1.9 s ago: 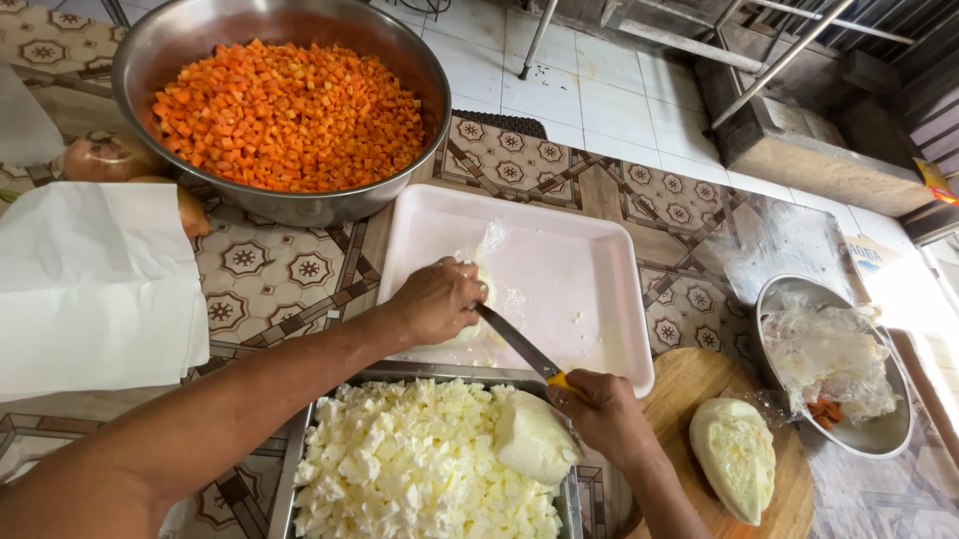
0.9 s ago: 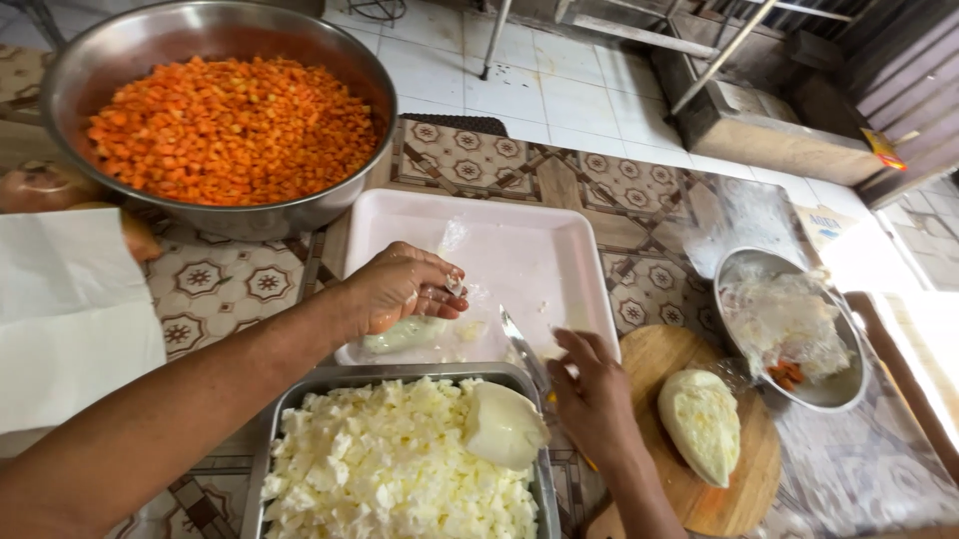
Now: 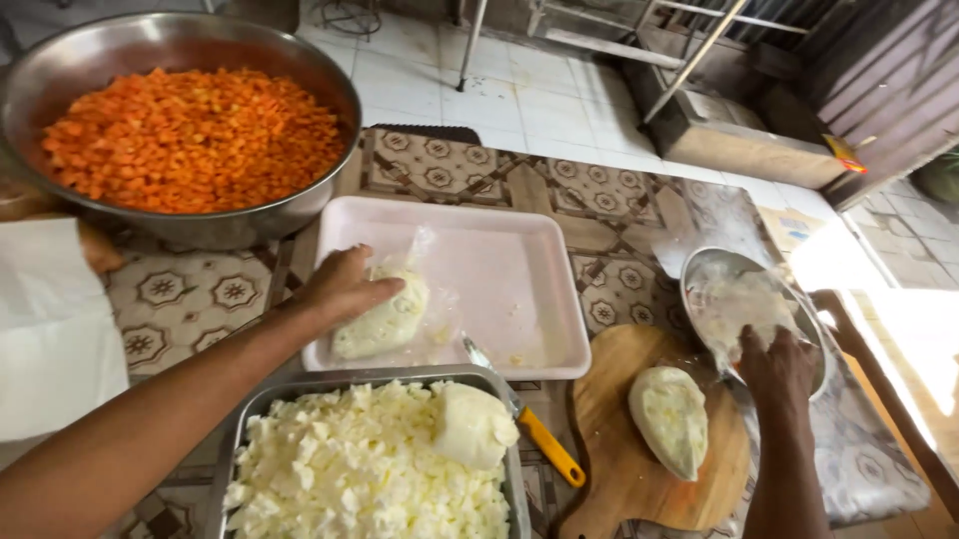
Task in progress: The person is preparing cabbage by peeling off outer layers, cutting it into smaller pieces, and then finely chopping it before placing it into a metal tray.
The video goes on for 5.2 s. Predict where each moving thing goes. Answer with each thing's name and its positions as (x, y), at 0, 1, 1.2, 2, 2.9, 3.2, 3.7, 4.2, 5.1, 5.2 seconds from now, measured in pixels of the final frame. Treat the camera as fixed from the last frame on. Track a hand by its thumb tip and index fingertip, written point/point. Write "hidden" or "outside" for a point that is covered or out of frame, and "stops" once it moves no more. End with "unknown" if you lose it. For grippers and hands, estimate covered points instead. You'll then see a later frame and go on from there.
pale cheese ball with a yellow hollow: (382, 316) (427, 291) (451, 325) (444, 331) (435, 333) stops
clear plastic wrap: (408, 277) (440, 261) (470, 297) (457, 294) (411, 197) (429, 223) (562, 284) (755, 279) (666, 243) (666, 243)
left hand: (401, 289)/(371, 259) (437, 260)/(426, 259) (467, 304)/(456, 288) (441, 280)/(433, 285) (370, 179)/(372, 199) (381, 204)/(410, 214) (452, 270)/(460, 259) (320, 293)/(307, 290) (321, 318)/(303, 296) (316, 308)/(304, 284)
right hand: (743, 329)/(773, 329) (484, 277)/(475, 275) (490, 290)/(483, 282) (519, 361)/(539, 357) (561, 320)/(553, 317) (480, 285)/(480, 281) (610, 287)/(615, 279) (804, 334)/(797, 350) (529, 354)/(529, 348) (540, 347)/(542, 343)

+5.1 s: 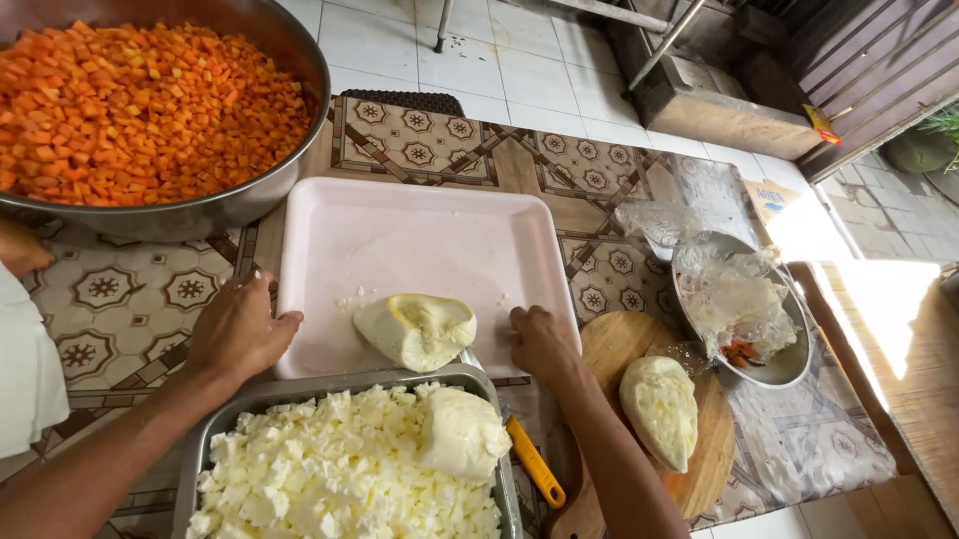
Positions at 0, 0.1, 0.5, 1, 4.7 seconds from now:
crumpled plastic wrap with cheese residue: (737, 302) (737, 302) (726, 290) (736, 298) (704, 306)
left hand: (291, 314)/(269, 288) (284, 304)/(269, 276) (303, 295)/(309, 278) (282, 292)/(304, 273) (302, 261)/(306, 240)
right hand: (516, 341)/(515, 335) (527, 334)/(529, 330) (736, 309)/(758, 279) (789, 321)/(780, 307) (739, 351)/(762, 326)

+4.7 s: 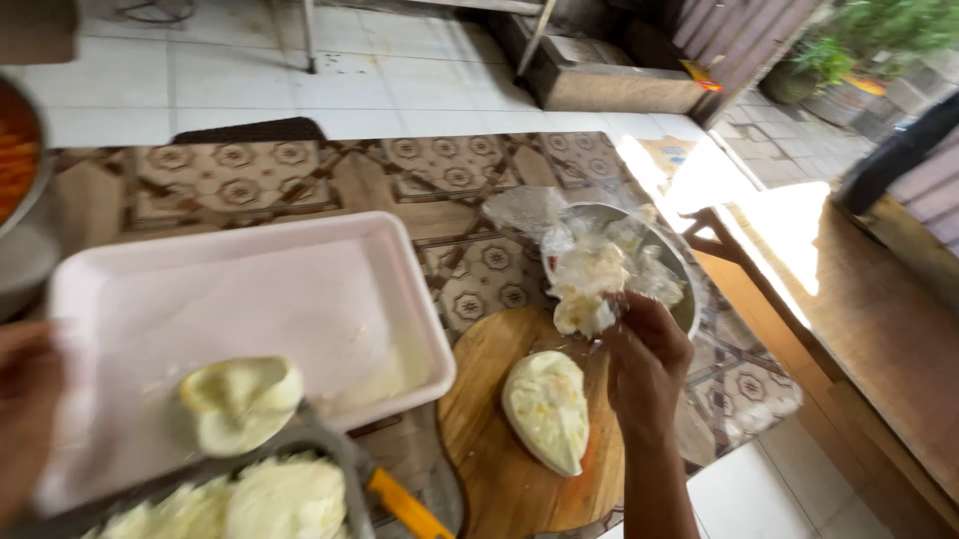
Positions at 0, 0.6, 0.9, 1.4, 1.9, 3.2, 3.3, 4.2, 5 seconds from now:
yellow-handled knife: (378, 482) (378, 482) (378, 482) (378, 482) (378, 482) hidden hidden (411, 452) (629, 427)
pale pink plastic tray: (247, 344) (247, 344) (247, 344) (247, 344) (247, 344) (258, 335) (255, 342) (285, 298) (295, 280)
clear plastic wrap: (524, 210) (524, 210) (524, 210) (524, 210) (524, 210) (527, 204) (524, 210) (643, 236) (643, 236)
crumpled plastic wrap with cheese residue: (589, 281) (353, 329) (340, 331) (326, 308) (305, 313) (602, 264) stops
left hand: (55, 358)/(64, 329) (292, 387)/(285, 380) (244, 400)/(235, 385) (208, 388)/(183, 373) (220, 362)/(223, 357) (95, 369)/(60, 402) (92, 373)/(60, 408) (93, 354)/(88, 372) (125, 363)/(119, 339)
right hand: (605, 329)/(618, 298) (291, 438)/(318, 426) (292, 426)/(315, 409) (254, 414)/(287, 411) (268, 387)/(250, 369) (511, 213)/(513, 197) (524, 215)/(512, 224) (388, 455)/(388, 459) (497, 350)/(502, 307)

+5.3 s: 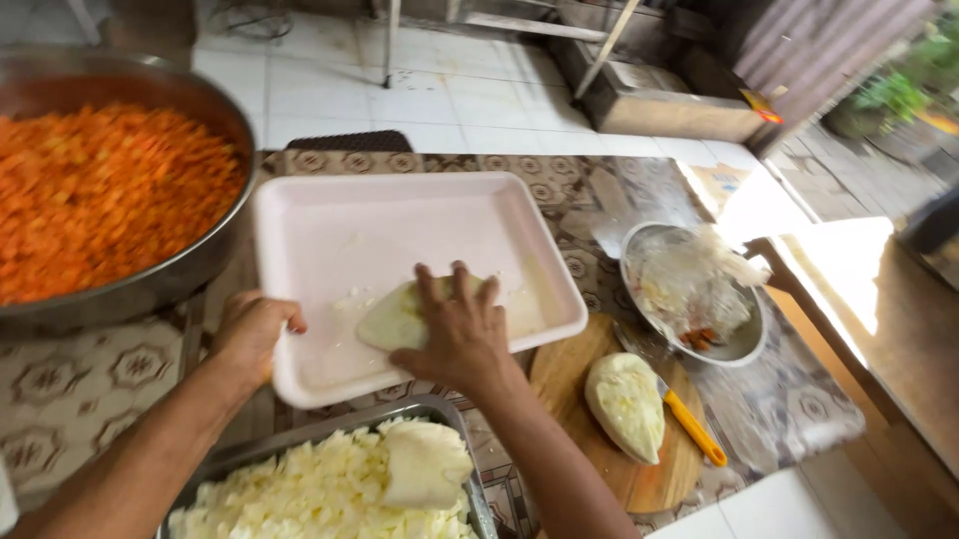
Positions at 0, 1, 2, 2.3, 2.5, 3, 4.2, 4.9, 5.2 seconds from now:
pale pink plastic tray: (412, 277) (539, 269) (624, 179) (679, 150) (731, 156) (861, 202) (449, 281) (433, 277) (433, 277)
rectangular metal tray: (330, 487) (330, 487) (330, 487) (330, 487) (330, 487) (330, 487) (330, 487) (330, 487) outside
pale cheese ball with a yellow hollow: (420, 314) (698, 332) (735, 508) (734, 521) (734, 525) (733, 532) (474, 301) (463, 311) (463, 311)
left hand: (302, 326)/(299, 309) (433, 296)/(424, 278) (541, 187)/(551, 163) (614, 156)/(623, 117) (679, 145)/(691, 120) (757, 243)/(794, 212) (335, 310)/(334, 304) (184, 455)/(189, 430) (181, 496)/(186, 480)
right hand: (397, 361)/(423, 267) (742, 320)/(712, 310) (803, 521)/(766, 483) (804, 536)/(763, 487) outside/(762, 490) outside/(753, 485) (453, 284)/(490, 273) (423, 520)/(428, 413) (426, 493)/(423, 417)

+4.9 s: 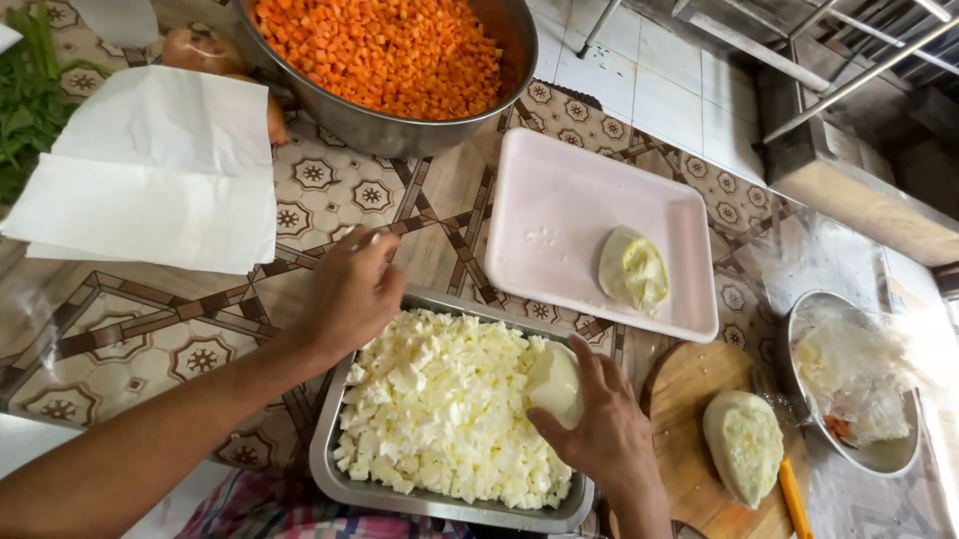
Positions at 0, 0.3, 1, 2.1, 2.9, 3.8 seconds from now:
pale pink plastic tray: (602, 232) (602, 232) (602, 232) (602, 232) (585, 254) (597, 255)
rectangular metal tray: (457, 407) (457, 408) (444, 404) (382, 372) (343, 371) (332, 362)
smooth white cheese chunk: (554, 383) (557, 368) (621, 320) (641, 218) stops
pile of diced white cheese: (450, 407) (450, 407) (439, 400) (380, 360) (346, 367) (338, 361)
left hand: (393, 263)/(403, 247) (368, 295)/(373, 286) (361, 311)/(367, 316) (287, 294)/(269, 325) (242, 311)/(213, 348) (206, 336)/(224, 305)
right hand: (532, 415)/(571, 334) (544, 396)/(564, 336) (633, 323)/(640, 278) (575, 299)/(573, 313) (602, 290)/(613, 278) (479, 412)/(494, 412)

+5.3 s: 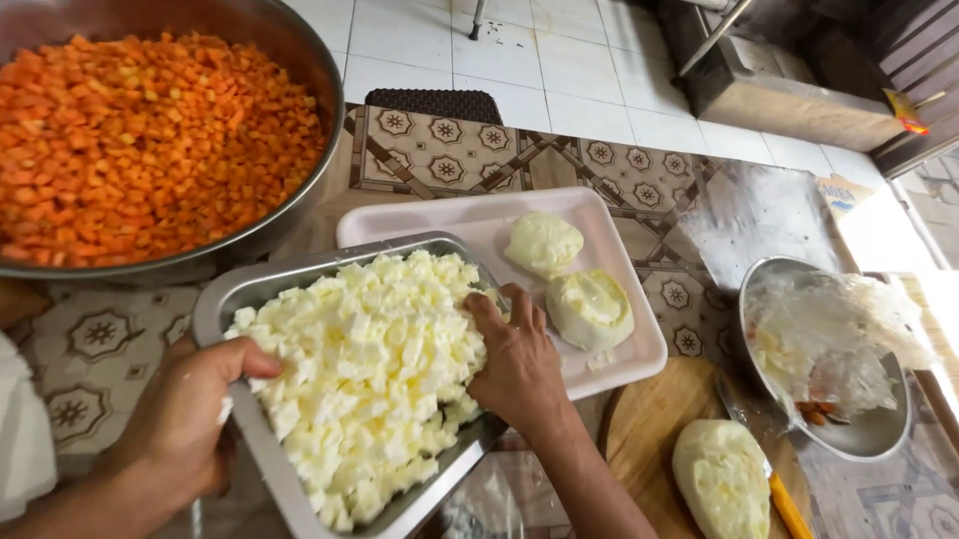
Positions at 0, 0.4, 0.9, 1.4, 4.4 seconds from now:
rectangular metal tray: (360, 382) (369, 350) (375, 323) (369, 327) (300, 373)
pale cheese ball with a yellow hollow: (589, 310) (589, 310) (589, 310) (589, 310) (796, 459)
pile of diced white cheese: (367, 377) (378, 350) (388, 319) (379, 331) (355, 365)
left hand: (273, 365)/(288, 355) (277, 335)/(269, 308) (309, 254)/(289, 243) (287, 265)/(285, 252) (217, 311)/(225, 302)
right hand: (497, 375)/(470, 305) (526, 317)/(517, 270) (471, 355)/(474, 283) (508, 335)/(497, 277) (784, 461)/(793, 383)

